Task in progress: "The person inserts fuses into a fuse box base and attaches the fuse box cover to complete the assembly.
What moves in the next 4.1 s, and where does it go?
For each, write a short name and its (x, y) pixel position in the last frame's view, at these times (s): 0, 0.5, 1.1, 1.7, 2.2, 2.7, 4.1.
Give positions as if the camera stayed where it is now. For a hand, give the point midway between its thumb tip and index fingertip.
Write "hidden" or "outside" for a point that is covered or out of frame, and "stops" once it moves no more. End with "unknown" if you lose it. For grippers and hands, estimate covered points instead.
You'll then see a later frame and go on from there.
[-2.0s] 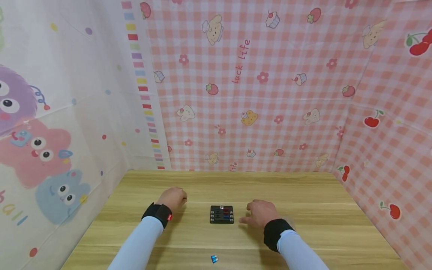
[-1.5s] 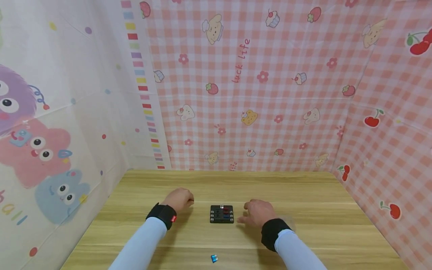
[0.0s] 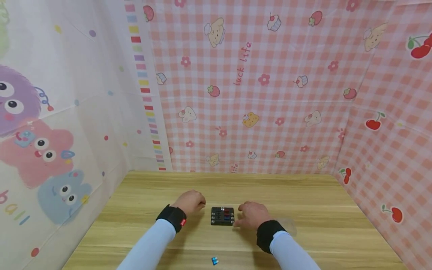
small blue blade fuse: (204, 205) (207, 206) (209, 205) (211, 205) (212, 205) (212, 205) (218, 209)
left hand: (204, 203) (206, 203) (208, 203) (209, 203) (210, 202) (211, 203) (218, 205)
right hand: (235, 214) (230, 214) (226, 213) stops

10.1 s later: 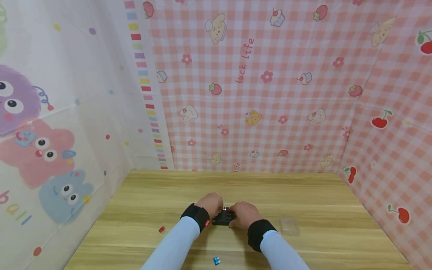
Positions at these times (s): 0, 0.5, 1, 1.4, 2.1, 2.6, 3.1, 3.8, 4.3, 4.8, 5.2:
left hand: (220, 208) (216, 208) (213, 207) (211, 205) (202, 200) (192, 197) (185, 201) (173, 210) (169, 216) (167, 220) (163, 219)
right hand: (228, 216) (228, 215) (228, 215) (228, 215) (228, 213) (232, 214) (236, 213) stops

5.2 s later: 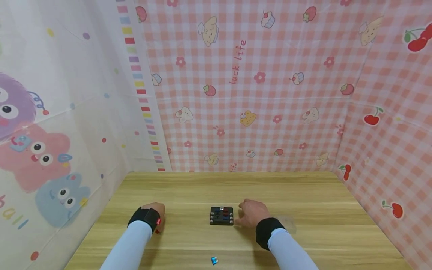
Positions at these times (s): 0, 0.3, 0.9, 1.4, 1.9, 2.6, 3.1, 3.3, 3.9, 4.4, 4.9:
small red blade fuse: (159, 231) (159, 231) hidden hidden hidden (184, 205) (189, 204) (191, 204) (196, 202) (201, 201) (206, 201)
left hand: (161, 220) (162, 220) (163, 221) (169, 214) (176, 208) (183, 203) (188, 202) (190, 201) (195, 200) (200, 200) (205, 200)
right hand: (236, 213) (236, 213) (236, 214) (235, 214) (235, 215) (232, 215) (230, 215) (229, 216) (226, 215) stops

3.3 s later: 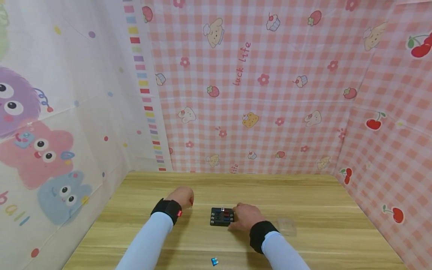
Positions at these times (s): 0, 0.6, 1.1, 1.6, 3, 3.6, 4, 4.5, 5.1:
small red blade fuse: (192, 204) (197, 203) (203, 201) (207, 201) (214, 205) (218, 209) stops
left hand: (191, 202) (196, 200) (201, 200) (206, 201) (213, 204) (216, 208) stops

